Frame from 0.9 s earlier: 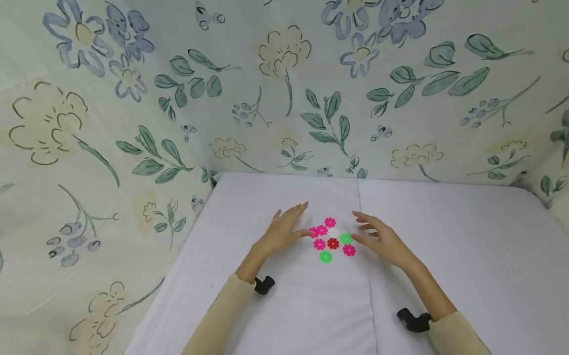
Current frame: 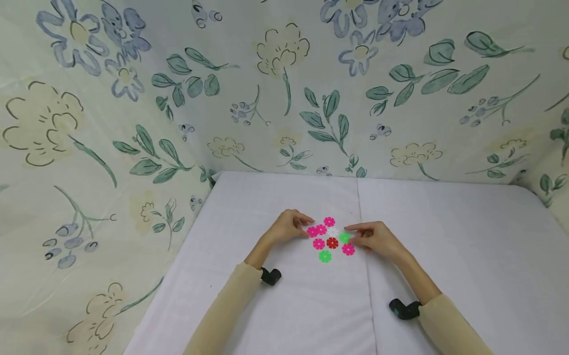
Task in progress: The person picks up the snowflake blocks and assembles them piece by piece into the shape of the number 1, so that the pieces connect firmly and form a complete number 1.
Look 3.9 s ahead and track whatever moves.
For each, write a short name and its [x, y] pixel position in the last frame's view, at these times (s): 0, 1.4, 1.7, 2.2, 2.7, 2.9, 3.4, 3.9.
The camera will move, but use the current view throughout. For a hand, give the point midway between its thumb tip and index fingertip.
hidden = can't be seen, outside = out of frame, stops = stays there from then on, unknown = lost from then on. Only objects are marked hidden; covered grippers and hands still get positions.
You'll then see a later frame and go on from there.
green snowflake block: [345, 238] [347, 238] [344, 237] [337, 232] [335, 231] [333, 231] stops
right hand: [353, 236] [353, 239] [351, 235] [346, 231] [342, 229] [340, 230] stops

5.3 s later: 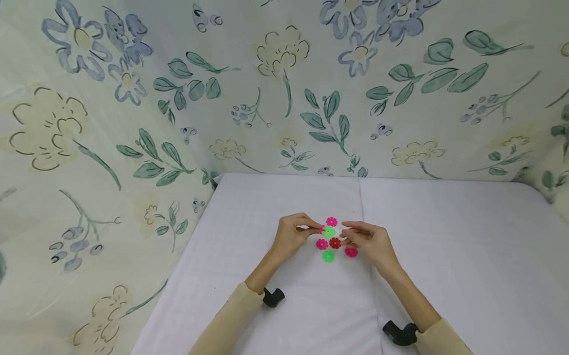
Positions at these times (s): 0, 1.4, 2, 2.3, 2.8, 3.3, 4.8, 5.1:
pink snowflake block: [351, 251] [351, 251] [351, 251] [350, 250] [351, 251] [350, 247] [337, 229] [336, 230]
right hand: [348, 230] [358, 248] [354, 249] [354, 251] [355, 253] [353, 248] [346, 230] [345, 230]

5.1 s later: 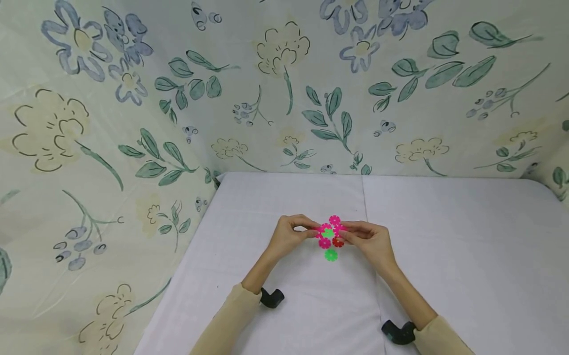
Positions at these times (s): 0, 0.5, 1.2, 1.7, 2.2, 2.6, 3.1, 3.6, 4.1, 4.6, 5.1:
pink snowflake block: [319, 233] [320, 232] [322, 230] [318, 232] [318, 231] [317, 231] [314, 230] [314, 230] [312, 229] [306, 231] [299, 231]
green snowflake block: [328, 234] [329, 233] [331, 232] [328, 233] [326, 232] [325, 230] [323, 227] [323, 229] [322, 229] [318, 230] [310, 230]
pink snowflake block: [338, 229] [339, 228] [338, 227] [336, 228] [334, 228] [335, 227] [332, 227] [332, 227] [331, 227] [329, 230] [320, 231]

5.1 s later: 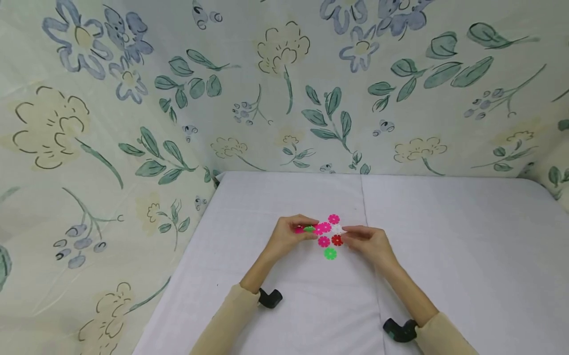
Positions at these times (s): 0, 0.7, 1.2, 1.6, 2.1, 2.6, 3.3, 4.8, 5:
red snowflake block: [337, 240] [337, 240] [336, 240] [337, 241] [336, 243] [338, 236] [334, 231] [329, 229] [328, 230]
right hand: [349, 234] [343, 239] [342, 240] [341, 243] [339, 244] [343, 237] [341, 231] stops

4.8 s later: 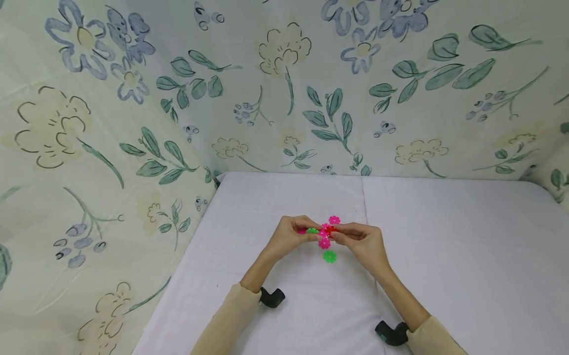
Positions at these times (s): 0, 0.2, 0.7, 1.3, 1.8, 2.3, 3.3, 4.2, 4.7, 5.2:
green snowflake block: [312, 231] [311, 231] [312, 231] [306, 233] [300, 231] [297, 233] [299, 234] stops
pink snowflake block: [323, 234] [322, 234] [322, 232] [316, 234] [310, 232] [308, 233] [308, 234] stops
red snowflake block: [330, 231] [329, 231] [329, 231] [325, 234] [318, 233] [316, 234] [316, 235] [318, 235] stops

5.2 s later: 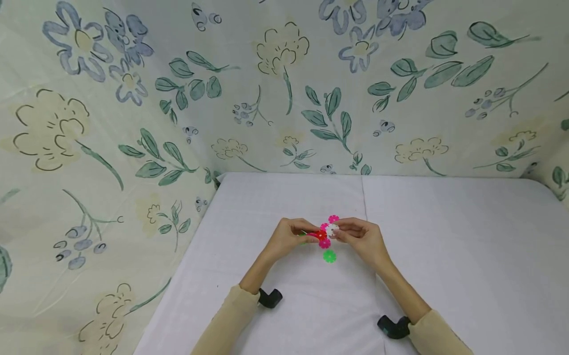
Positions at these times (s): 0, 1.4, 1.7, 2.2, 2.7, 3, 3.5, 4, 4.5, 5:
red snowflake block: [321, 235] [317, 233] [317, 233] [315, 232] [310, 232] [309, 231] [303, 231] stops
white snowflake block: [332, 231] [325, 229] [324, 229] [323, 229] [323, 229] [323, 231] [317, 232] stops
right hand: [341, 230] [334, 231] [333, 231] [331, 231] [334, 228] [333, 229] [337, 227] [345, 218] [340, 216] [338, 219]

